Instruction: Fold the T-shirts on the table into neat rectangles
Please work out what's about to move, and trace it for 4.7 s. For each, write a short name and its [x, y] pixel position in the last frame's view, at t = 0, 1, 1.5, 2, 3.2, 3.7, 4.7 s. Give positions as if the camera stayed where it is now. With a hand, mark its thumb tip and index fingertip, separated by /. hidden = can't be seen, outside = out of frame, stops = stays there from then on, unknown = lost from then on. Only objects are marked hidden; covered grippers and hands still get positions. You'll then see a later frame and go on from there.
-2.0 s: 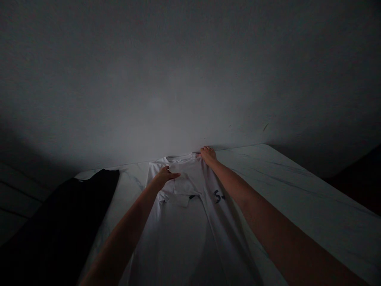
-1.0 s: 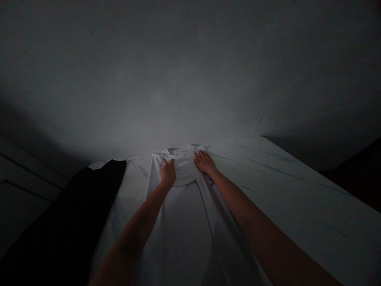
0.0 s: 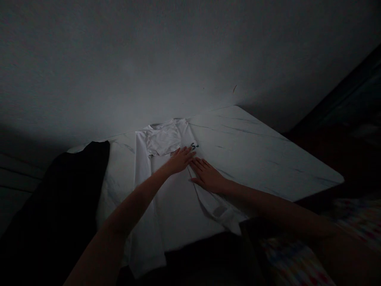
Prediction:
white T-shirt: [173, 183] [178, 193] [176, 190] [172, 189] [163, 144] [165, 148] [176, 172]
left hand: [191, 158]/[195, 152] [221, 244]/[222, 238] [225, 244]/[225, 240] [184, 270]/[194, 260] [136, 121]/[137, 120] [139, 130]/[139, 127] [148, 208]/[150, 197]
right hand: [189, 180]/[188, 162] [238, 234]/[230, 232] [243, 238]/[229, 235] [230, 225]/[213, 226] [178, 115]/[180, 119] [181, 119]/[183, 119] [219, 174]/[218, 168]

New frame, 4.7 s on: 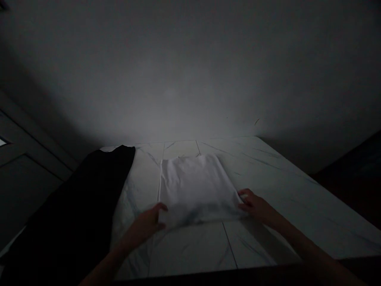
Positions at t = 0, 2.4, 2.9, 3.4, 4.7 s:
white T-shirt: [195, 189] [248, 154] stops
black T-shirt: [87, 203] [87, 203] [69, 219] [133, 214] [183, 203]
left hand: [162, 219]/[166, 208] [159, 168]/[156, 162] [120, 196]/[121, 193] [199, 241]/[202, 228] [156, 161]/[157, 160]

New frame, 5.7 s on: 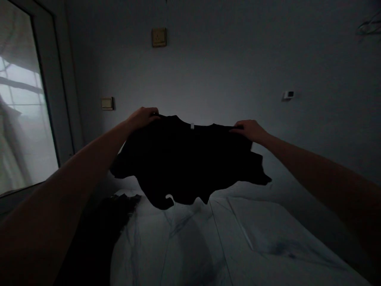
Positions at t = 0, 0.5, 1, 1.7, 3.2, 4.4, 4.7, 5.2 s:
black T-shirt: [188, 163] [198, 169] [189, 249] [190, 282] [192, 250] [184, 261] [179, 262] [188, 264]
left hand: [160, 115]/[158, 115] [138, 121]/[136, 124] [152, 151]/[152, 154] [166, 204]/[168, 203] [168, 196]/[167, 196] [148, 202]/[145, 202] [143, 202]/[143, 201] [174, 200]/[174, 196]

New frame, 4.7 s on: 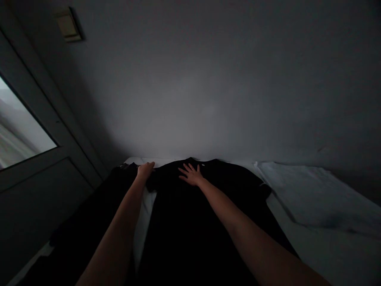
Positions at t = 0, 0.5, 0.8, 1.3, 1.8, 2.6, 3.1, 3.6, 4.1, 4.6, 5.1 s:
black T-shirt: [201, 224] [211, 228] [216, 226] [212, 220] [207, 220] [217, 247] [219, 271] outside [219, 265] [219, 244] [210, 229]
left hand: [154, 169]/[154, 168] [189, 167]/[189, 162] [241, 179]/[237, 171] [246, 182]/[239, 171] [246, 182]/[239, 171] [214, 202]/[217, 191] [140, 250]/[144, 235] outside/[131, 268] [158, 204]/[149, 201] [160, 179]/[157, 172] [193, 174]/[190, 166]
right hand: [178, 176]/[178, 169] [246, 168]/[245, 166] [249, 173]/[252, 175] [249, 174]/[255, 173] [254, 179]/[253, 173] [275, 220]/[271, 204] [307, 280]/[293, 253] outside [272, 216]/[280, 217] [267, 183]/[266, 179] [220, 174]/[221, 167]

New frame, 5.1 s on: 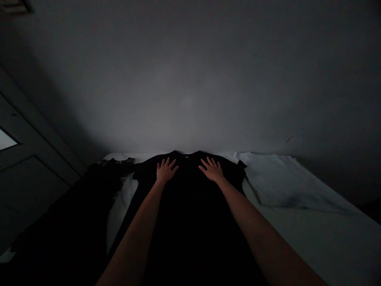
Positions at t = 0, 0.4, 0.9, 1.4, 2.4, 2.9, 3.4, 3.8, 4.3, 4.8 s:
black T-shirt: [190, 216] [188, 221] [188, 242] [193, 259] [195, 249] [192, 222] [194, 204] [193, 203] [192, 201] [194, 205]
left hand: [175, 166]/[173, 159] [175, 168]/[173, 160] [159, 188]/[157, 178] [139, 251]/[141, 227] [169, 218]/[170, 200] [175, 192]/[175, 182] [172, 151]/[172, 151] [169, 153]/[169, 152] stops
right hand: [201, 165]/[203, 159] [195, 165]/[199, 160] [211, 187]/[216, 178] [253, 267]/[253, 237] [222, 215]/[217, 198] [199, 185]/[197, 175] [209, 154]/[207, 153] stops

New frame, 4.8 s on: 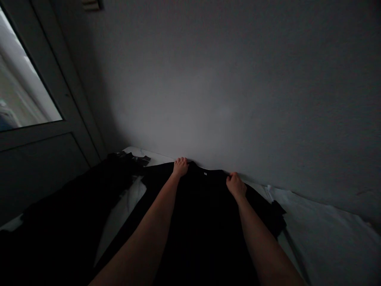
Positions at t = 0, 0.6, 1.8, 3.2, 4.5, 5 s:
black T-shirt: [201, 234] [191, 252] [182, 233] [193, 253] [189, 238] [203, 242]
left hand: [188, 165]/[186, 161] [143, 226]/[142, 206] [149, 184]/[146, 181] [148, 181]/[144, 173] [158, 182]/[161, 172] [194, 179]/[195, 174]
right hand: [229, 177]/[230, 175] [169, 173]/[169, 171] [149, 170]/[146, 169] [167, 174]/[171, 166] [205, 182]/[207, 174] [245, 200]/[250, 193]

